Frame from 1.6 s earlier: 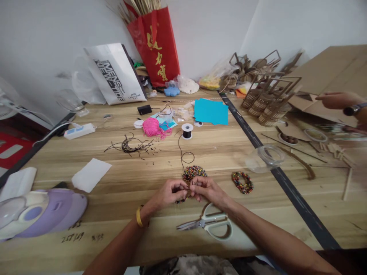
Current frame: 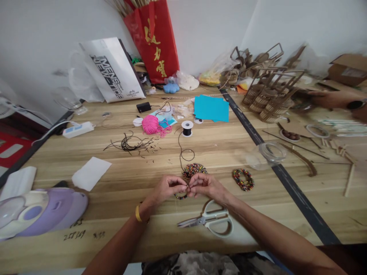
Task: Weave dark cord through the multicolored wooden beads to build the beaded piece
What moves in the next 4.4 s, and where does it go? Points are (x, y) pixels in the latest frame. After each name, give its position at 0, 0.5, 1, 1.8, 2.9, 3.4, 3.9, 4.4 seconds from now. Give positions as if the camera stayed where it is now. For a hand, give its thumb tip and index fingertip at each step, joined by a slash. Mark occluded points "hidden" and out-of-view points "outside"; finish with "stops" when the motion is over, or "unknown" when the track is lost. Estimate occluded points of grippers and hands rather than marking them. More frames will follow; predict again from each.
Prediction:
right hand: (190, 190)/(191, 186) (189, 189)/(192, 189) (188, 192)/(191, 192) (189, 186)/(193, 192) (188, 189)/(191, 192) (190, 186)/(191, 190) (191, 185)/(192, 189) (192, 183)/(193, 186)

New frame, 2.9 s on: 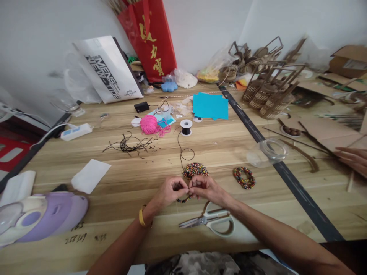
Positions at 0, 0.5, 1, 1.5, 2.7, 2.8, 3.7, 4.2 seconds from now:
left hand: (190, 190)/(186, 192) (189, 189)/(188, 188) (185, 193)/(182, 192) (190, 189)/(187, 186) (191, 189)/(188, 190) (190, 188)/(187, 188) (191, 186)/(187, 187) (189, 183)/(187, 185)
right hand: (188, 190)/(191, 192) (190, 186)/(192, 190) (191, 186)/(192, 189) (192, 183)/(193, 187) (191, 187)/(191, 184) (190, 190)/(191, 186) (195, 179)/(196, 181) (192, 184)/(193, 184)

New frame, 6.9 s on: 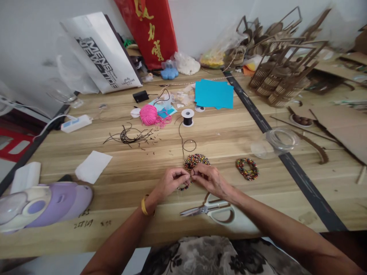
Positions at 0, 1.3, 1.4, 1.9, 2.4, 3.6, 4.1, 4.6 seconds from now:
right hand: (192, 177)/(193, 180) (192, 175)/(194, 178) (192, 175)/(194, 177) (191, 178)/(193, 176) (191, 181)/(192, 176) (189, 185)/(195, 183) (190, 179)/(194, 181) (196, 162)/(196, 166)

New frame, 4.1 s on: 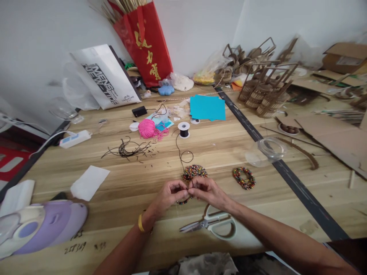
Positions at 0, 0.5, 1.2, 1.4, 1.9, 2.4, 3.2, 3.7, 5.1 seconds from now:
dark cord from the spool: (181, 157) (182, 159) (193, 158) (194, 158) (199, 155) (202, 154) (201, 154) stops
right hand: (189, 191)/(192, 194) (193, 173)/(193, 178) (210, 162)/(212, 163) (214, 165)/(214, 164) (203, 192)/(199, 195) (192, 192)/(195, 194) (192, 194)/(194, 192) (191, 194)/(193, 192) (193, 191)/(190, 191)

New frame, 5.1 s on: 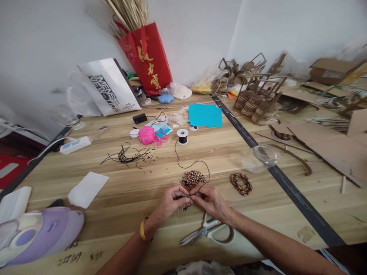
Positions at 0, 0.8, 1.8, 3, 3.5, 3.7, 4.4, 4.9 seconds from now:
left hand: (192, 200)/(188, 197) (190, 205)/(187, 205) (187, 200)/(190, 199) (188, 197)/(185, 199) (192, 200)/(187, 201) stops
right hand: (191, 197)/(189, 197) (193, 200)/(193, 204) (192, 193)/(191, 195) (189, 196)/(191, 195) (189, 195)/(192, 195) (189, 195)/(192, 195) (190, 194)/(192, 196) (190, 190)/(193, 197)

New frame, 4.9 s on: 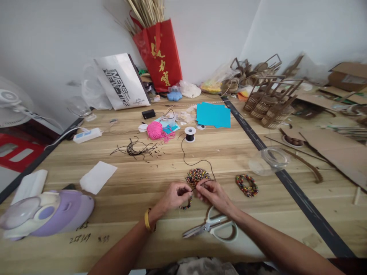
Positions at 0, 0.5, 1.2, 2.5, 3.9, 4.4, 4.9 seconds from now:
left hand: (193, 194)/(192, 198) (195, 194)/(190, 197) (196, 196)/(192, 199) (198, 204)/(194, 204) stops
right hand: (196, 186)/(198, 194) (208, 222)/(212, 225) (194, 194)/(200, 192) (196, 199)/(196, 202) (199, 200)/(201, 202) (200, 203)/(201, 205) (200, 202)/(199, 203)

